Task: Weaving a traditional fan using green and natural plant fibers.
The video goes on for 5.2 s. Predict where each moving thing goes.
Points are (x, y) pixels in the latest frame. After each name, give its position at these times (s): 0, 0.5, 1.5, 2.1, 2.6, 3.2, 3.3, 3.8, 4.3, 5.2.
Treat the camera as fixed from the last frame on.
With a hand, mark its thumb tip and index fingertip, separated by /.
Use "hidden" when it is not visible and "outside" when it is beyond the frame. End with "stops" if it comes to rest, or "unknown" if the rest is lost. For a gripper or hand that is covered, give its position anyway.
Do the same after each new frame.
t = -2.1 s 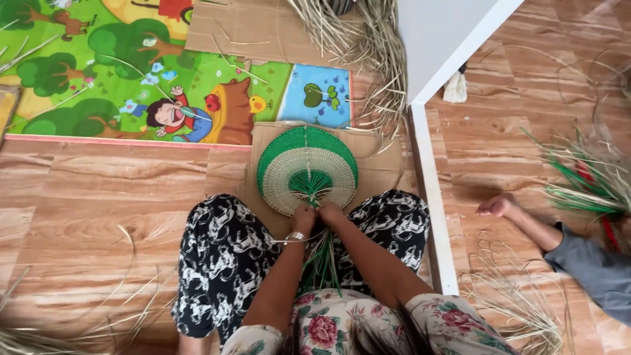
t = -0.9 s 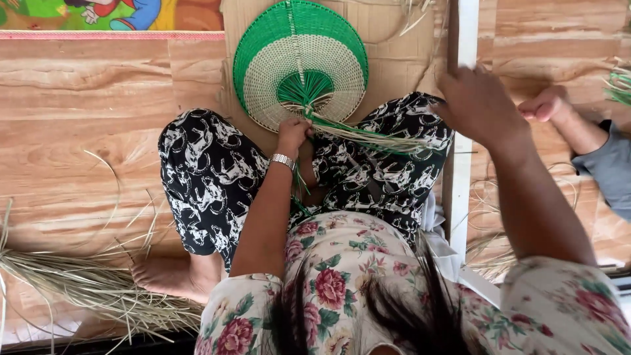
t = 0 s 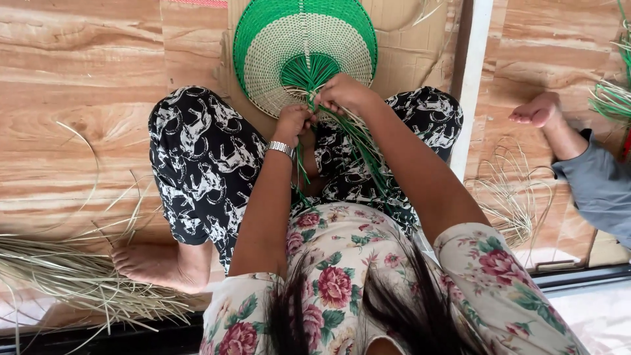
left hand: (310, 111)/(310, 110) (312, 105)/(313, 110) (311, 108)/(312, 111) (311, 108)/(311, 110) (313, 111)/(309, 114) (316, 110)/(314, 110) (314, 110)/(311, 112) (313, 100)/(313, 108) (310, 98)/(308, 106) (300, 96)/(306, 99)
right hand: (318, 97)/(323, 104) (294, 57)/(290, 70) (321, 103)/(318, 99) (327, 101)/(322, 100) (321, 116)/(322, 115) (315, 93)/(319, 101) (308, 85)/(310, 94) (320, 33)/(317, 57) (322, 103)/(323, 107) (326, 108)/(331, 108)

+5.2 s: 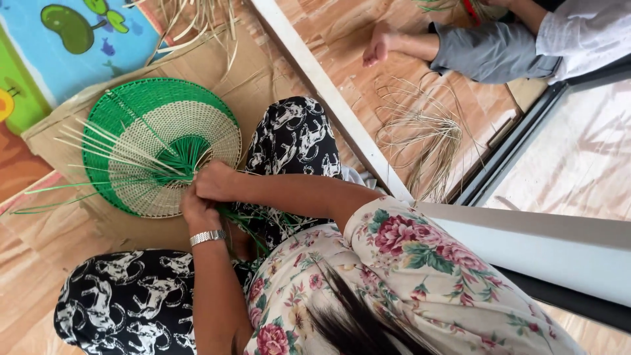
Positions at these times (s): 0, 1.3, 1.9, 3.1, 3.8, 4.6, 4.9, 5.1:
left hand: (193, 178)/(202, 174) (205, 175)/(200, 184) (211, 178)/(206, 179) (199, 180)/(198, 180) (211, 181)/(204, 179) (200, 179)/(200, 184) (204, 178)/(200, 189) (189, 182)/(198, 191)
right hand: (217, 174)/(222, 171) (218, 185)/(215, 194) (206, 170)/(200, 171) (186, 197)/(184, 172) (200, 173)/(213, 178) (296, 192)/(272, 196) (179, 166)/(166, 169) (194, 171)/(192, 170)

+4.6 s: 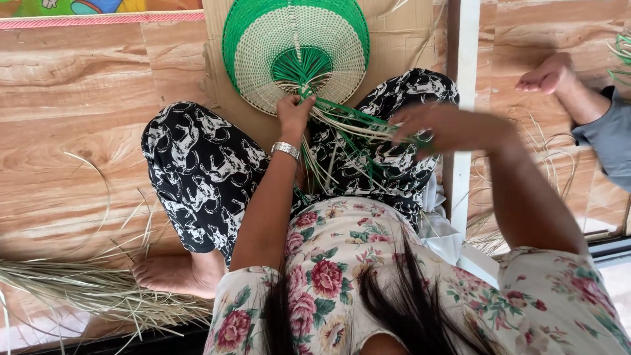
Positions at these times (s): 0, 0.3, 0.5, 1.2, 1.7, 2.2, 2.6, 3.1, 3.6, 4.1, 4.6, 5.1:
green and cream woven fan: (297, 46) (301, 44) (299, 46) (305, 48) (306, 37) (310, 32) (311, 44) (309, 48) stops
left hand: (312, 97)/(307, 101) (316, 98)/(307, 105) (304, 93)/(306, 105) (309, 98)/(314, 107) (313, 88)/(316, 95) (315, 85)/(319, 90) (316, 96)/(321, 101) stops
right hand: (419, 158)/(394, 147) (325, 71)/(315, 67) (316, 86)/(314, 84) (316, 90)/(338, 94) (327, 97)/(322, 82) (348, 111)/(349, 117) (320, 97)/(332, 99) (320, 103)/(323, 108) (329, 106)/(326, 95) (330, 105)/(339, 111) (324, 104)/(326, 94) (328, 105)/(329, 106)

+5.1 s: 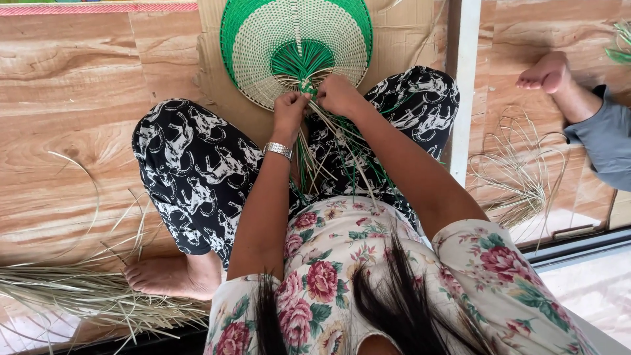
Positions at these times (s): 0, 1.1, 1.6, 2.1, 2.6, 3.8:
right hand: (319, 102)/(321, 103) (325, 17)/outside (316, 90)/(317, 91) (312, 92)/(319, 91) (329, 99)/(331, 98) (341, 158)/(375, 154)

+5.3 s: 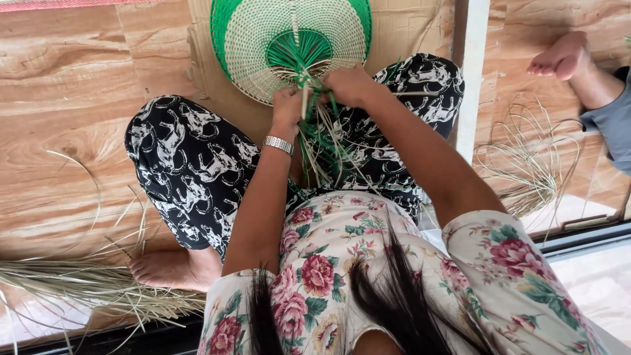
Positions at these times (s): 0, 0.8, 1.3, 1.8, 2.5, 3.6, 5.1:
left hand: (310, 90)/(310, 97) (305, 91)/(304, 95) (299, 91)/(300, 93) (300, 94)/(300, 98) (300, 95)/(300, 98) (298, 102)/(297, 104) (296, 106)/(296, 118)
right hand: (324, 103)/(333, 99) (310, 83)/(309, 85) (304, 85)/(305, 87) (309, 97)/(312, 96) (307, 106)/(314, 104) (303, 103)/(309, 103) (300, 98)/(306, 104)

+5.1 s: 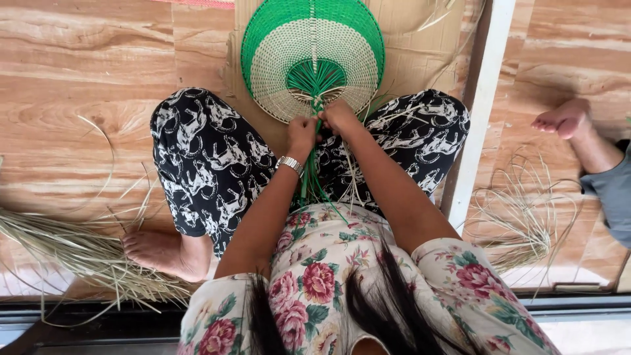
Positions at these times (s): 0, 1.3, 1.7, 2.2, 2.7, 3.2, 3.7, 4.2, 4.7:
green and cream woven fan: (313, 58) (310, 39) (316, 33) (319, 31) (325, 32) (326, 39) stops
left hand: (314, 120)/(313, 131) (293, 68)/(286, 73) (315, 82)/(312, 88) (321, 82)/(314, 89) (313, 81)/(311, 88) (314, 101)/(316, 102) (312, 100)/(314, 104) (315, 100)/(313, 102) (318, 103)/(313, 103)
right hand: (319, 114)/(323, 120) (318, 98)/(319, 97) (316, 93)/(316, 96) (321, 98)/(320, 98) (326, 100)/(325, 101) stops

